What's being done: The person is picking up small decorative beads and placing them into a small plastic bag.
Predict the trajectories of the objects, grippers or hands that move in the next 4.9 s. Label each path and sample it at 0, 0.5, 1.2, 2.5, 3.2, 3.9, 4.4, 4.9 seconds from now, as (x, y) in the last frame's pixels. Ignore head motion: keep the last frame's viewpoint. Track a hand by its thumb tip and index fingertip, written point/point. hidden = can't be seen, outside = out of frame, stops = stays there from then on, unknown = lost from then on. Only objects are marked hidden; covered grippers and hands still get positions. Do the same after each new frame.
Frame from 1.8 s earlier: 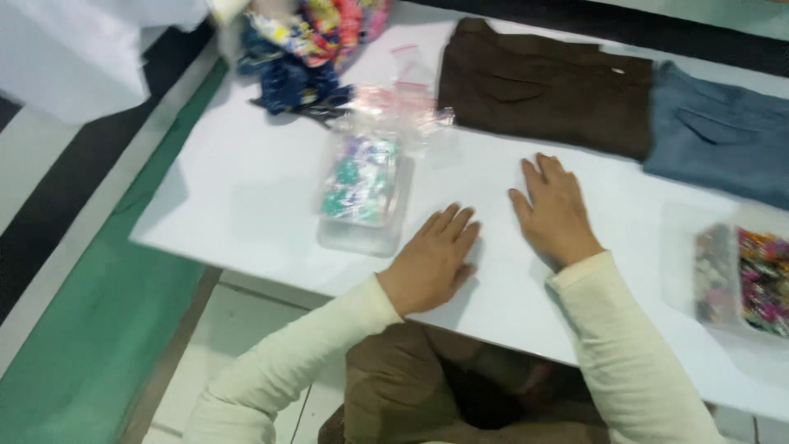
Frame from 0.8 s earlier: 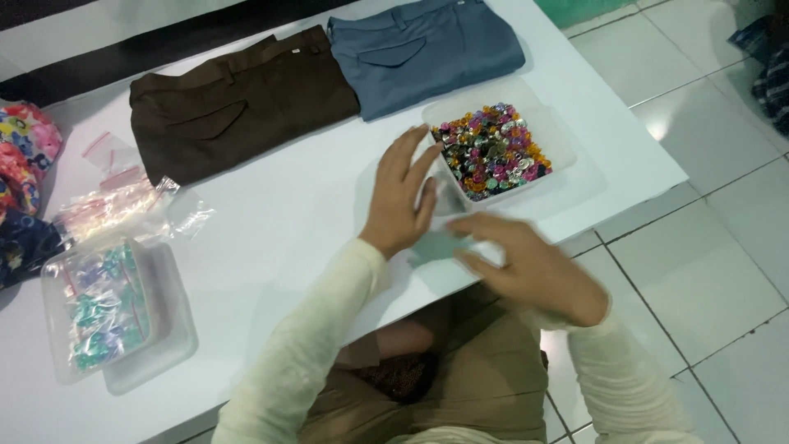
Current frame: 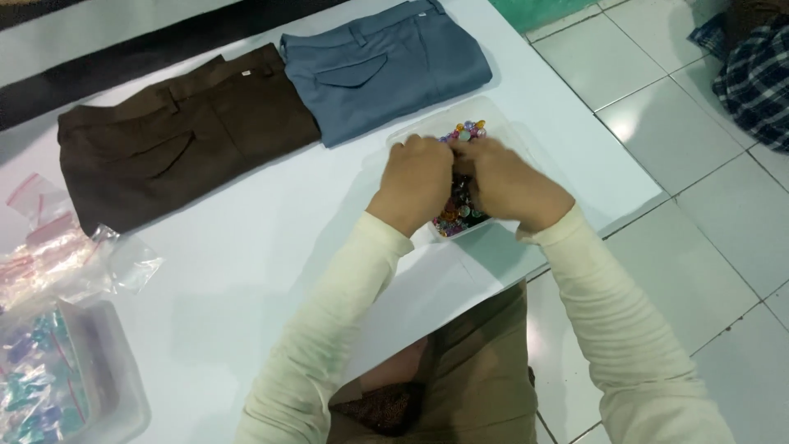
left hand: (432, 172)/(432, 174) (437, 200)/(440, 201) (427, 176)/(428, 183) (427, 176)/(431, 181) (427, 182)/(429, 180) (429, 172)/(432, 179) (431, 193)/(434, 200) (453, 204)/(455, 210)
right hand: (460, 186)/(442, 157) (514, 187)/(488, 181) (477, 177)/(460, 165) (473, 181)/(459, 163) (471, 187)/(459, 171) (480, 174)/(469, 159) (469, 202)/(451, 196) (504, 200)/(488, 204)

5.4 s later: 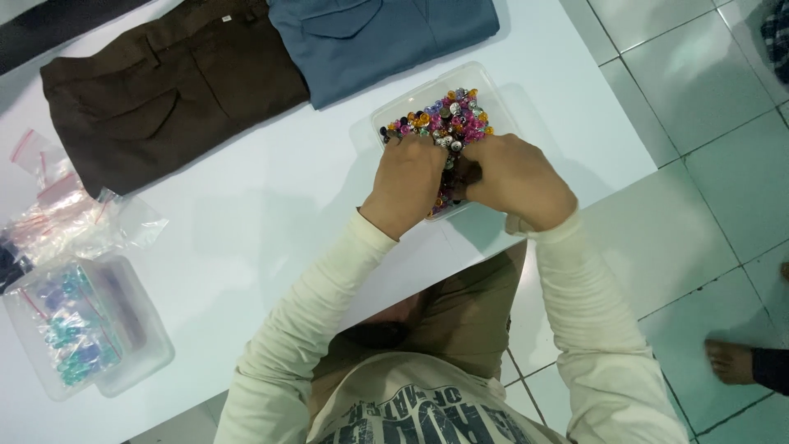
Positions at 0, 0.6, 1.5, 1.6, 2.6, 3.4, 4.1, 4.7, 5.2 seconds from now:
small teal bead: hidden hidden hidden hidden hidden hidden (290, 171) (252, 192) (247, 191)
small teal bead: hidden hidden hidden hidden hidden hidden (322, 185) (259, 188) (261, 187)
left hand: (422, 169)/(431, 169) (422, 165)/(432, 163) (439, 136)/(453, 131) (439, 137)/(452, 126) (426, 155)/(432, 155) (444, 136)/(450, 137) (278, 181)/(284, 168) (237, 203)/(238, 194) (234, 204)/(235, 191)
right hand: (474, 186)/(471, 183) (476, 169)/(469, 161) (479, 144)/(460, 116) (479, 141)/(460, 113) (493, 153)/(485, 162) (467, 147)/(461, 135) (308, 201)/(295, 192) (242, 202)/(234, 196) (240, 204)/(238, 192)

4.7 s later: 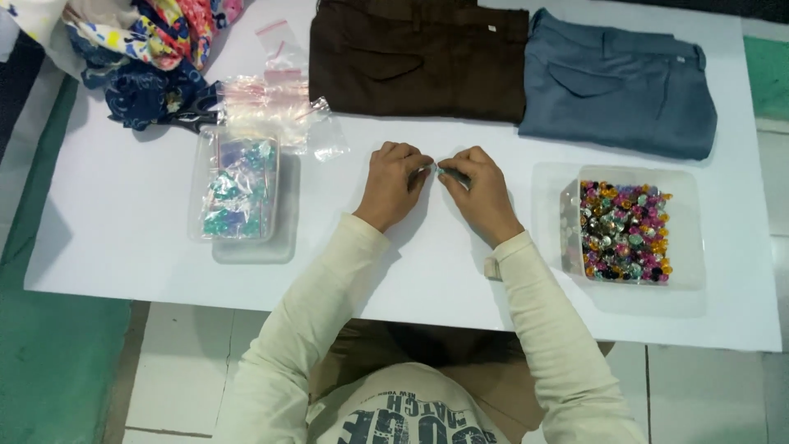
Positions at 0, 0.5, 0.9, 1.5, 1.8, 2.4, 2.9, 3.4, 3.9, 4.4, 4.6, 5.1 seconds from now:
left hand: (423, 172)/(429, 165) (423, 171)/(430, 162) (425, 171)/(430, 164) (417, 176)/(428, 158) (415, 172)/(425, 158) (419, 173)/(429, 158) (499, 195)/(527, 182) (596, 230)/(618, 212) (599, 257)/(595, 241) (596, 219)/(602, 217) (605, 202)/(604, 206) (596, 203)/(591, 209)
right hand: (443, 174)/(438, 166) (442, 176)/(443, 166) (445, 174)/(443, 167) (448, 179)/(442, 168) (444, 178)/(442, 167) (447, 177)/(450, 162) (515, 254)/(505, 226) (663, 247)/(641, 220) (670, 261)/(641, 229) (686, 238)/(661, 209) (676, 243)/(664, 225) (633, 262)/(629, 255)

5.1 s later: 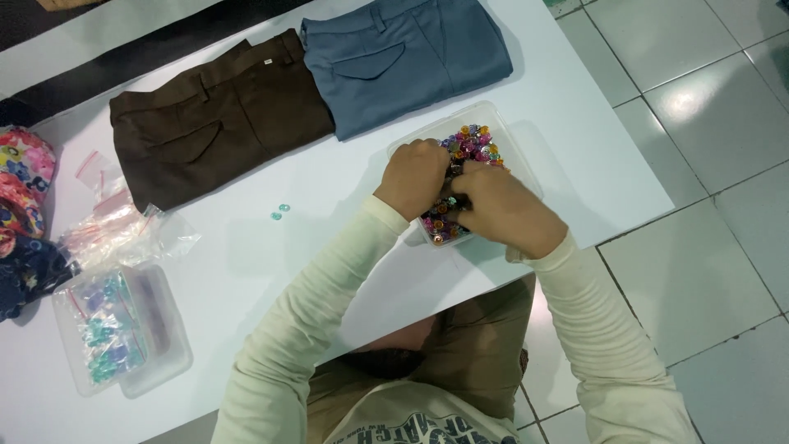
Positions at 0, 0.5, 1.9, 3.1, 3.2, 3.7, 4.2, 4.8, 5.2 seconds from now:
small teal bead: hidden hidden hidden hidden hidden hidden hidden (419, 174) (316, 242)
small teal bead: hidden hidden hidden hidden hidden hidden hidden (428, 167) (327, 228)
left hand: (429, 167)/(427, 174) (428, 169)/(427, 174) (426, 176)/(431, 180) (426, 170)/(435, 165) (425, 172)/(435, 168) (432, 175)/(437, 180) (442, 166)/(447, 169) (411, 178)/(421, 164) (314, 249)/(317, 234)
right hand: (463, 212)/(460, 206) (481, 183)/(477, 185) (487, 179)/(472, 176) (463, 200)/(464, 205) (470, 192)/(472, 196) (478, 185)/(471, 188) (474, 166)/(459, 152) (431, 169)/(427, 154) (334, 230)/(324, 221)

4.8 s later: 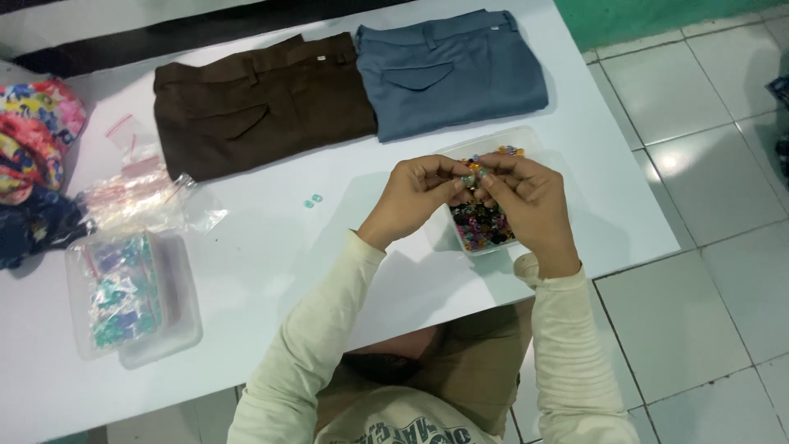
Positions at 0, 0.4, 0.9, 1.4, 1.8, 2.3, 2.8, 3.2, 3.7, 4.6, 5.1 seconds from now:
small teal bead: (469, 181) (359, 231) (307, 215) (304, 217) (305, 218) (306, 215) (297, 212) (303, 210) (308, 211) (316, 212) (316, 212)
small teal bead: (480, 175) (376, 219) (307, 217) (303, 210) (299, 212) (301, 210) (307, 208) (306, 209) (312, 210) (323, 212) (323, 212)
left hand: (461, 183)/(471, 172) (355, 238)/(360, 225) (299, 225)/(303, 218) (302, 225)/(302, 216) (302, 223)/(303, 216) (305, 222)/(303, 214) (295, 218)/(292, 206) (302, 221)/(296, 204) (349, 227)/(350, 205) (458, 215)/(454, 222) (453, 194)/(454, 195)
right hand: (483, 177)/(480, 163) (384, 221)/(375, 211) (316, 219)/(309, 214) (313, 211)/(305, 207) (308, 211)/(301, 209) (307, 212)/(301, 200) (317, 212)/(309, 201) (313, 214)/(309, 203) (358, 256)/(353, 232) (512, 224)/(503, 239) (501, 225)/(499, 229)

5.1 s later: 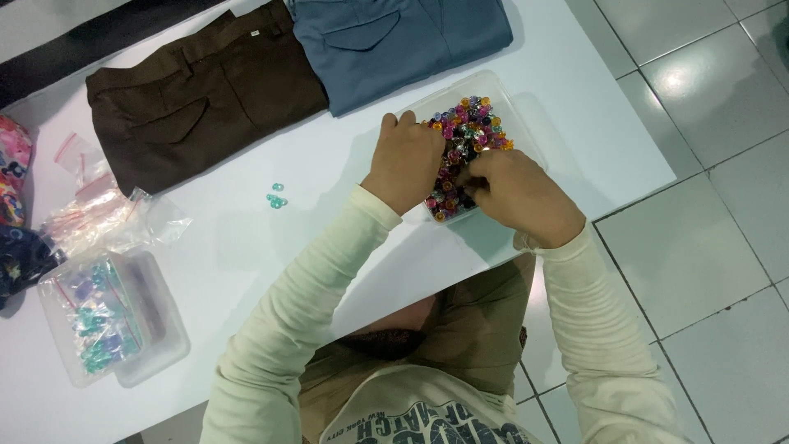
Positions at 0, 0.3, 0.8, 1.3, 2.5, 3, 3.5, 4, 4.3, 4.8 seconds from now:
left hand: (420, 161)/(421, 163) (414, 167)/(416, 165) (437, 163)/(438, 163) (455, 150)/(451, 165) (445, 155)/(447, 158) (441, 179)/(442, 182) (433, 164)/(440, 155) (461, 160)/(474, 140) (446, 175)/(458, 160) (446, 169)/(455, 158)
right hand: (471, 188)/(471, 193) (430, 196)/(445, 194) (474, 156)/(473, 167) (495, 163)/(464, 126) (490, 150)/(480, 152) (495, 149)/(480, 149) (495, 161)/(487, 168) (503, 153)/(498, 168) (496, 154)/(484, 154) (489, 157)/(474, 153)

